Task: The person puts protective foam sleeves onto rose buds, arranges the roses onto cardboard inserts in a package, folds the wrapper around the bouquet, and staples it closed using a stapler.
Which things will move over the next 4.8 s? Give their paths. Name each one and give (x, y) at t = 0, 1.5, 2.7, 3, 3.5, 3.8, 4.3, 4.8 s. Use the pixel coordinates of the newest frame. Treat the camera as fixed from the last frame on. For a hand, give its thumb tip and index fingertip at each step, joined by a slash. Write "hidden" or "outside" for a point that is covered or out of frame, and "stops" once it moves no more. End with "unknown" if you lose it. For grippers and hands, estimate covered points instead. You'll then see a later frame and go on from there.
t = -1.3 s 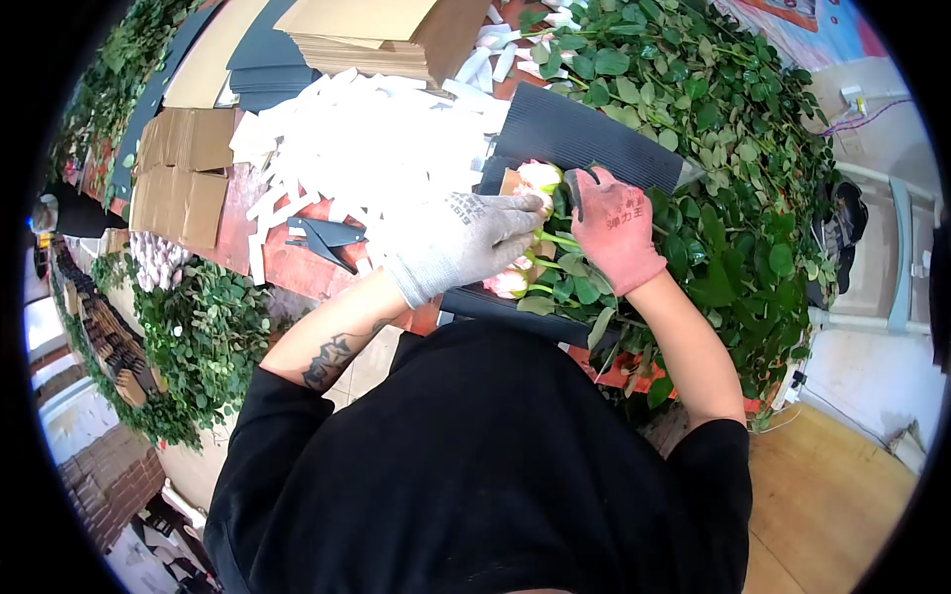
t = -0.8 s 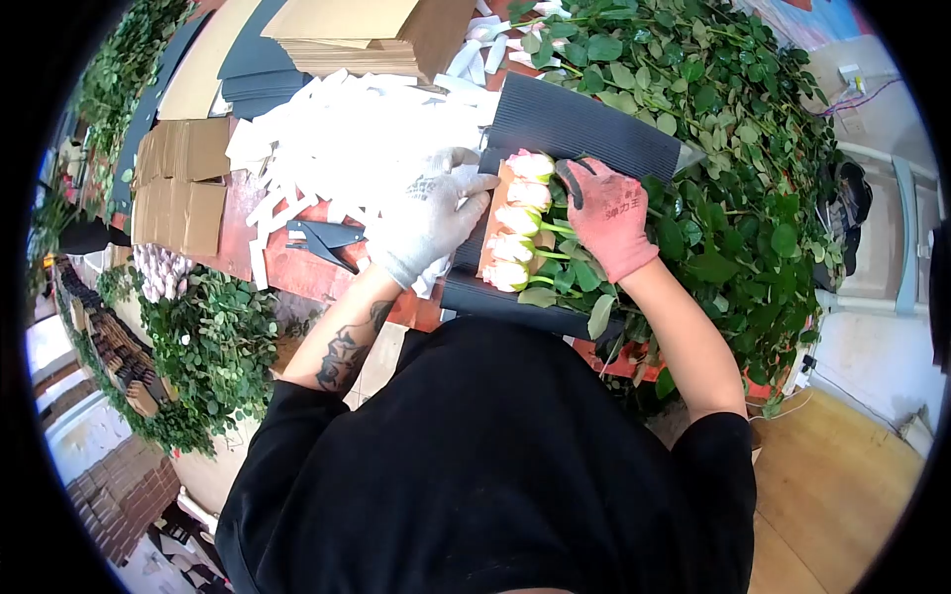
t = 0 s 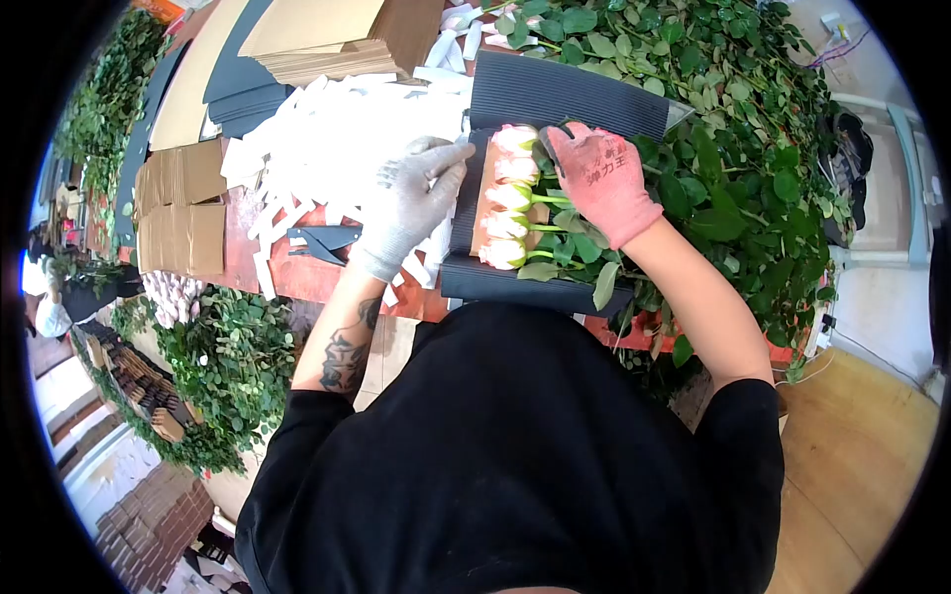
bunch of pink roses: (513, 198) (503, 188) (505, 167) (497, 162) (504, 154) (502, 154) (507, 195) (506, 196)
left hand: (459, 168)/(470, 148) (476, 285)/(493, 266) (517, 276)/(519, 214) (521, 266)/(514, 207) (527, 255)/(520, 189) (527, 254)/(519, 191) (463, 194)/(475, 162) (475, 239)/(479, 168)
right hand: (566, 156)/(555, 139) (538, 240)/(528, 211) (551, 196)/(548, 162) (544, 194)/(537, 160) (552, 163)/(557, 143) (551, 160)/(552, 140) stops

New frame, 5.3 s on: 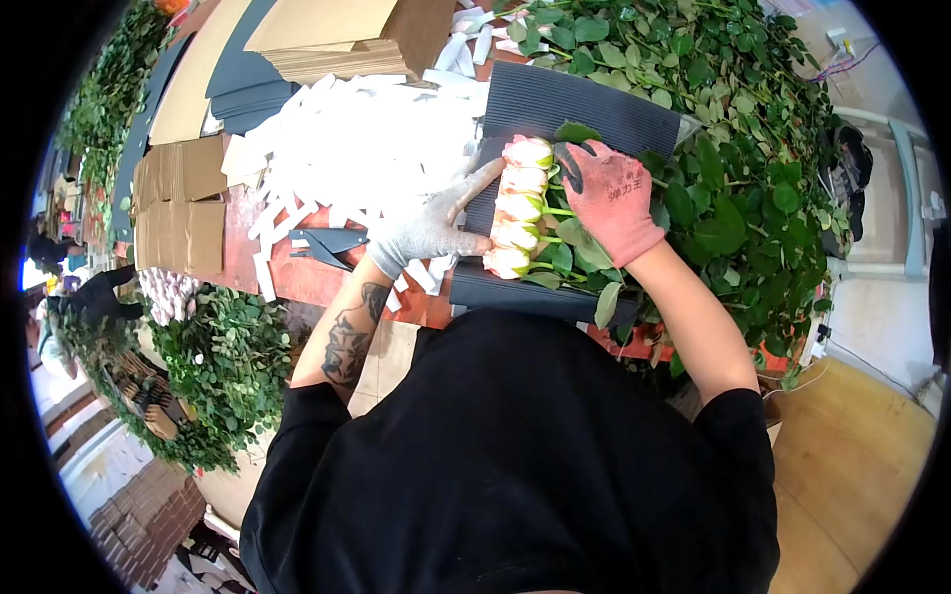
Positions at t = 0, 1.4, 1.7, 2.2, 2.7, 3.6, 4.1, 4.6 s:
black corrugated bouquet wrapper: (572, 116) (572, 116) (572, 116) (572, 116) (572, 116) (572, 116) (546, 153) (589, 190)
brown cardboard insert: hidden hidden hidden (206, 209) (228, 106) (537, 211) (539, 231) (522, 245)
left hand: (496, 256)/(500, 161) (254, 166)/(255, 175) (238, 170)/(224, 145) (221, 191)/(223, 137) (220, 142)/(245, 150) (520, 259)/(535, 205) (521, 268)/(537, 215) (531, 233)/(578, 162)
right hand: (571, 176)/(569, 146) (627, 252)/(648, 191) (639, 264)/(667, 208) (603, 260)/(633, 203) (577, 272)/(563, 209) (576, 217)/(582, 217) (615, 185)/(604, 167) (593, 309)/(607, 279)

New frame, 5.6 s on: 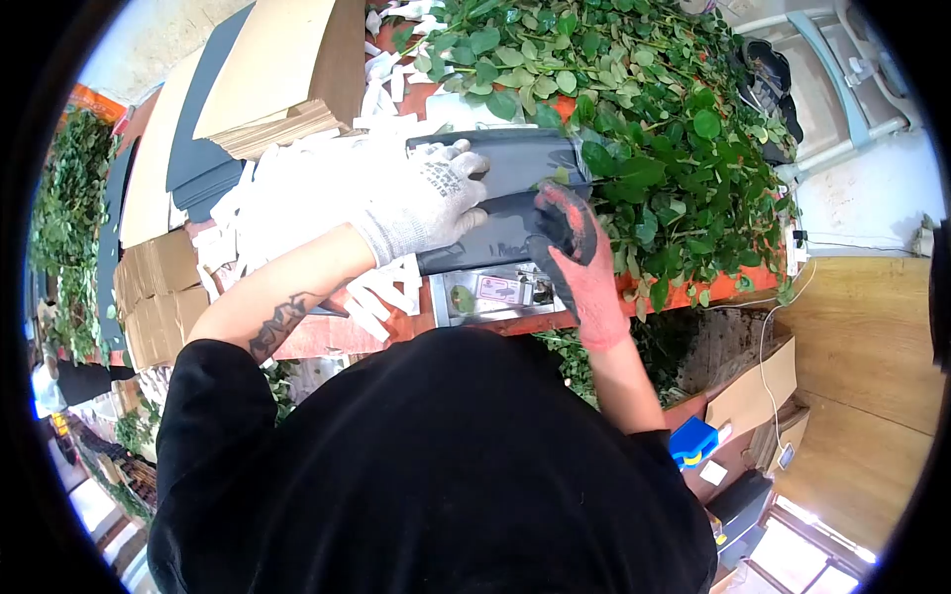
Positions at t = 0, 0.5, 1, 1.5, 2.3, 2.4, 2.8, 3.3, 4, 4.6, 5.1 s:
black corrugated bouquet wrapper: (502, 200) (498, 197) (501, 200) (496, 204) (490, 206) (490, 206) (491, 208) (489, 197) (504, 193) (483, 196) (499, 199)
left hand: (482, 216)/(471, 197) (480, 208)/(473, 189) (484, 212)/(474, 198) (485, 196)/(476, 186) (482, 200)/(469, 186) (480, 199)/(469, 182) (480, 195)/(470, 181) (467, 186)/(459, 172) (314, 326)/(304, 313) (330, 325)/(317, 315) (296, 327)/(287, 309)
right hand: (541, 247)/(552, 192) (560, 155)/(551, 138) (548, 169)/(536, 146) (529, 169)/(516, 146) (516, 201)/(514, 170) (517, 197)/(514, 168) (515, 189)/(514, 165) (492, 209)/(491, 186) (500, 192)/(505, 161) (491, 197)/(491, 162) (508, 189)/(501, 163)

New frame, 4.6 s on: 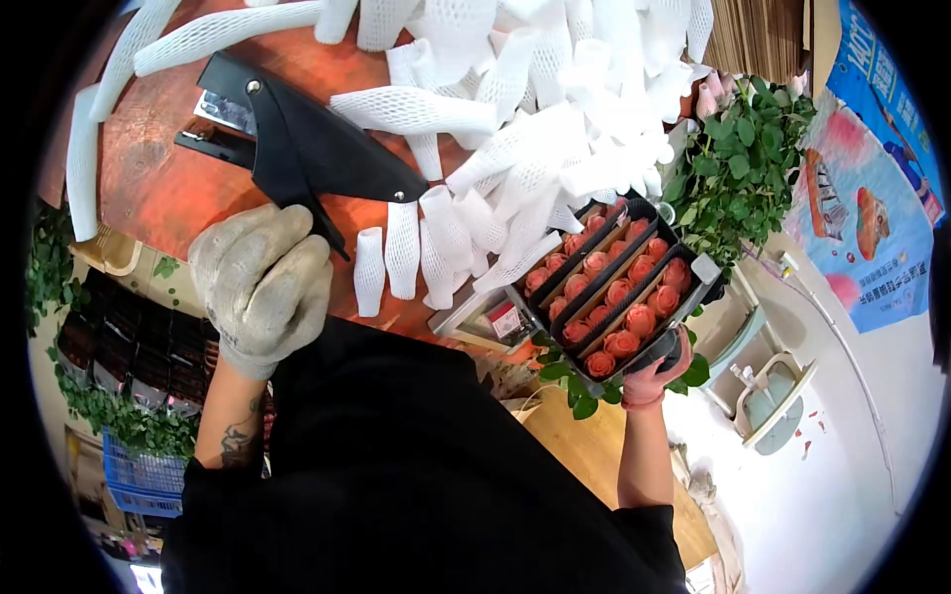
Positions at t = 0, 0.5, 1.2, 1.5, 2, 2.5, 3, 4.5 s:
black plier stapler: (297, 141) (297, 141) (261, 132) (259, 67) (546, 388) (649, 392) (633, 337) (604, 495)
black corrugated bouquet wrapper: (624, 294) (617, 296) (678, 383) (681, 388) (681, 384) (680, 388) hidden (699, 422)
bunch of pink roses: (612, 290) (631, 277) hidden hidden hidden hidden hidden hidden
left hand: (311, 258)/(315, 241) (277, 299)/(307, 266) (344, 232)/(216, 105) (329, 177)/(193, 44) (513, 496)/(566, 394) (621, 477)/(671, 400) (611, 434)/(627, 352) (692, 576)/(664, 476)
right hand: (650, 349)/(676, 323) (642, 324)/(663, 305) (647, 331)/(681, 315) (637, 339)/(683, 317) (641, 334)/(679, 312) (646, 334)/(679, 316) unknown

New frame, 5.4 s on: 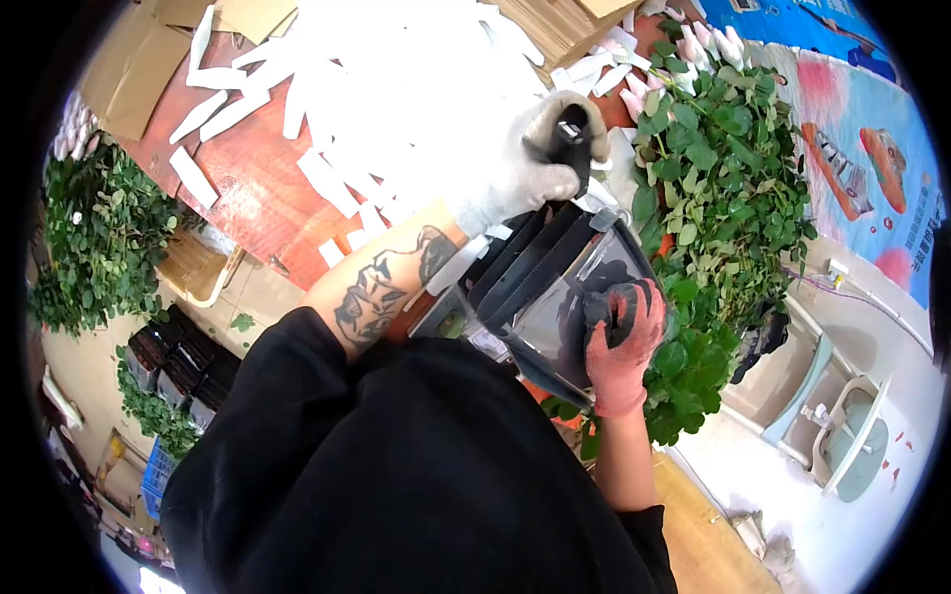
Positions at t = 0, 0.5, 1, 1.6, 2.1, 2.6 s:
black plier stapler: (571, 146) (432, 257) (425, 306) (656, 441) (711, 423) (737, 359)
black corrugated bouquet wrapper: (562, 294) (567, 304) (564, 303) (673, 406) (622, 354) (613, 344)
left hand: (592, 188)/(599, 124) (449, 320)/(448, 169) (454, 339)/(441, 270) (588, 511)/(612, 528) (627, 375)/(630, 342) (631, 356)/(627, 333)
right hand: (594, 322)/(629, 286) (599, 314)/(631, 282) (601, 307)/(634, 276) (607, 497)/(618, 430) (692, 465)/(722, 421) (695, 373)/(690, 355)

